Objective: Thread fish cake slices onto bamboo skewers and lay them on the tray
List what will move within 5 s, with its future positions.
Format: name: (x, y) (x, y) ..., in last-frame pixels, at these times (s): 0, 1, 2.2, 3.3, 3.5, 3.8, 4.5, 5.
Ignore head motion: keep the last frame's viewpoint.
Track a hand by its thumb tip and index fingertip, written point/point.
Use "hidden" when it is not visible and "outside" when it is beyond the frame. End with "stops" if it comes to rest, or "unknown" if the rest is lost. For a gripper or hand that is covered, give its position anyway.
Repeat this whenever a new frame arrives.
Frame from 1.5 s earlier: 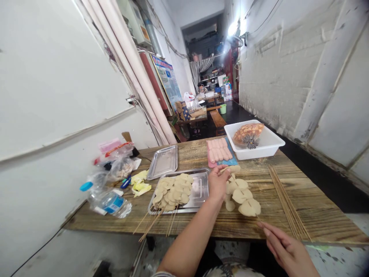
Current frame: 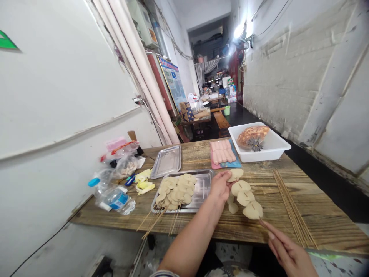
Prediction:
left hand: (232, 171)/(229, 172) (233, 171)/(231, 172) (239, 172)/(234, 169) (243, 174)/(240, 177) (241, 175)/(239, 175) (241, 177)/(239, 176) (236, 172)/(237, 173) (241, 175)/(240, 176)
right hand: (268, 236)/(259, 222) (268, 235)/(260, 224) (271, 232)/(263, 221) (276, 241)/(267, 225) (276, 240)/(267, 226) (274, 238)/(266, 225) (270, 232)/(262, 220) (270, 232)/(262, 222)

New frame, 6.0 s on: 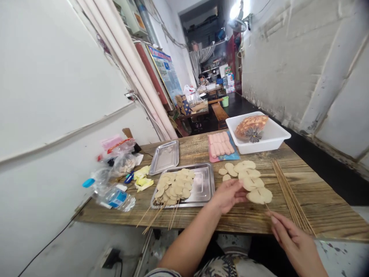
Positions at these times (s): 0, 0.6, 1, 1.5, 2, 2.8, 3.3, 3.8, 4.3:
bamboo skewer loaded with fish cake slices: (254, 185) (219, 182) (192, 177) (185, 185) stops
oval fish cake slice: (245, 166) (201, 172) (177, 169) (175, 174) hidden hidden hidden hidden hidden
bamboo skewer: hidden hidden hidden hidden hidden (292, 192) (294, 190) (273, 193) (250, 196)
left hand: (244, 181)/(248, 184) (204, 215)/(210, 213) (183, 224)/(190, 221) (176, 234)/(175, 247) (211, 231)/(223, 228) (241, 172)/(231, 167) (235, 169)/(233, 171) (229, 160)/(230, 161) (229, 165)/(224, 162)
right hand: (271, 220)/(265, 213) (234, 209)/(232, 203) (193, 194)/(196, 195) (183, 216)/(188, 228) (295, 195)/(295, 191) (296, 194)/(301, 203) (300, 196)/(301, 198) unknown

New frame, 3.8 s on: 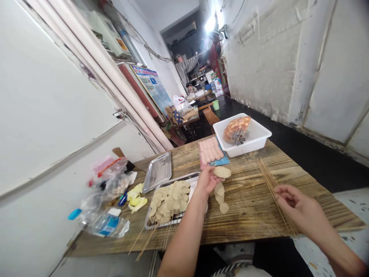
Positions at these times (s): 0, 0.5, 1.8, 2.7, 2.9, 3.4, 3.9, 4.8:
bamboo skewer: (259, 195) (236, 202) (230, 202) stops
oval fish cake slice: (223, 172) (218, 172) (213, 175) stops
left hand: (215, 167)/(217, 167) (214, 172)/(210, 170) (208, 173)/(205, 170) (207, 173)/(201, 166) (207, 172)/(202, 165) (207, 172)/(202, 165) (210, 173)/(204, 164) (210, 173)/(205, 166)

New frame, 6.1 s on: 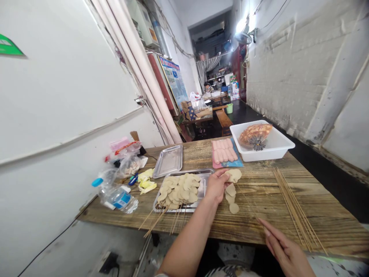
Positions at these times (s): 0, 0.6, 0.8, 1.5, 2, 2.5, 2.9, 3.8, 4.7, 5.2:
bamboo skewer: (248, 202) (249, 202) (249, 202) (248, 201) (248, 200) (258, 196) (261, 197) (260, 198) (257, 200) (251, 201)
oval fish cake slice: (234, 175) (236, 175) (237, 175) (237, 174) (241, 178) (265, 202) (265, 205) (264, 205) (261, 211) (257, 213)
oval fish cake slice: hidden hidden hidden hidden hidden (234, 176) (234, 176) (234, 176) (242, 171) (236, 169)
left hand: (232, 173)/(230, 170) (234, 174)/(231, 172) (235, 174)/(232, 172) (234, 172)/(231, 172) (240, 177)/(235, 176) (260, 199)/(257, 195) (228, 174)/(228, 173) (234, 176)/(230, 173) (241, 168)/(238, 167) (236, 167)/(232, 165)
right hand: (265, 235)/(257, 220) (266, 235)/(257, 220) (265, 233)/(256, 219) (264, 233)/(256, 220) (262, 231)/(255, 218) (270, 222)/(264, 215) (272, 221)/(266, 217) (272, 221)/(266, 218) (271, 229)/(265, 224) (267, 232)/(261, 226)

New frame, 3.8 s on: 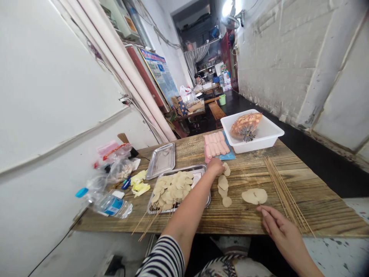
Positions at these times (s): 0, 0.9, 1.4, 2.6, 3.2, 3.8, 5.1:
bamboo skewer: (251, 190) (248, 193) (242, 194) stops
oval fish cake slice: (254, 196) (252, 203) (248, 205) stops
oval fish cake slice: (226, 169) (232, 165) (224, 164) (223, 165) stops
left hand: (226, 170)/(223, 167) (232, 161)/(228, 161) (225, 162)/(222, 160) (225, 166)/(223, 161) (223, 164)/(218, 161) (221, 164)/(220, 164) (219, 167)/(220, 164)
right hand: (262, 213)/(257, 209) (261, 220)/(256, 216) (258, 224)/(252, 218) (257, 225)/(250, 217) (255, 224)/(248, 215) (254, 224)/(248, 214) (256, 227)/(249, 215)

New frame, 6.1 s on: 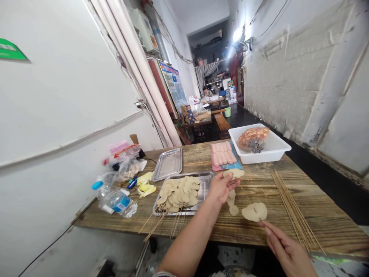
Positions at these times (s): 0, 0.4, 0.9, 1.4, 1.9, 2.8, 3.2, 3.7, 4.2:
bamboo skewer: (247, 202) (248, 201) (249, 201) (250, 202) (252, 197) (255, 191) (269, 192) (265, 197) (255, 205)
oval fish cake slice: (255, 212) (255, 211) (256, 212) (257, 213) (259, 208) (261, 201) (275, 203) (271, 207) (262, 216)
oval fish cake slice: (235, 174) (235, 174) (240, 176) (241, 178) (249, 185) (256, 189) (268, 190) (264, 194) (254, 203)
oval fish cake slice: (232, 193) (232, 193) (232, 193) (232, 193) (232, 193) (232, 193) (232, 193) (232, 190) (230, 180)
left hand: (233, 174)/(233, 173) (234, 173)/(233, 172) (238, 177)/(236, 177) (238, 176)/(238, 176) (247, 184)/(246, 182) (247, 186)/(247, 185) (232, 189)/(230, 191) (232, 185)/(230, 186) (228, 173)/(230, 174)
right hand: (265, 233)/(256, 221) (266, 233)/(257, 221) (267, 234)/(258, 220) (268, 234)/(259, 223) (268, 228)/(259, 217) (270, 219)/(263, 212) (283, 223)/(276, 216) (280, 228)/(273, 220) (273, 239)/(266, 230)

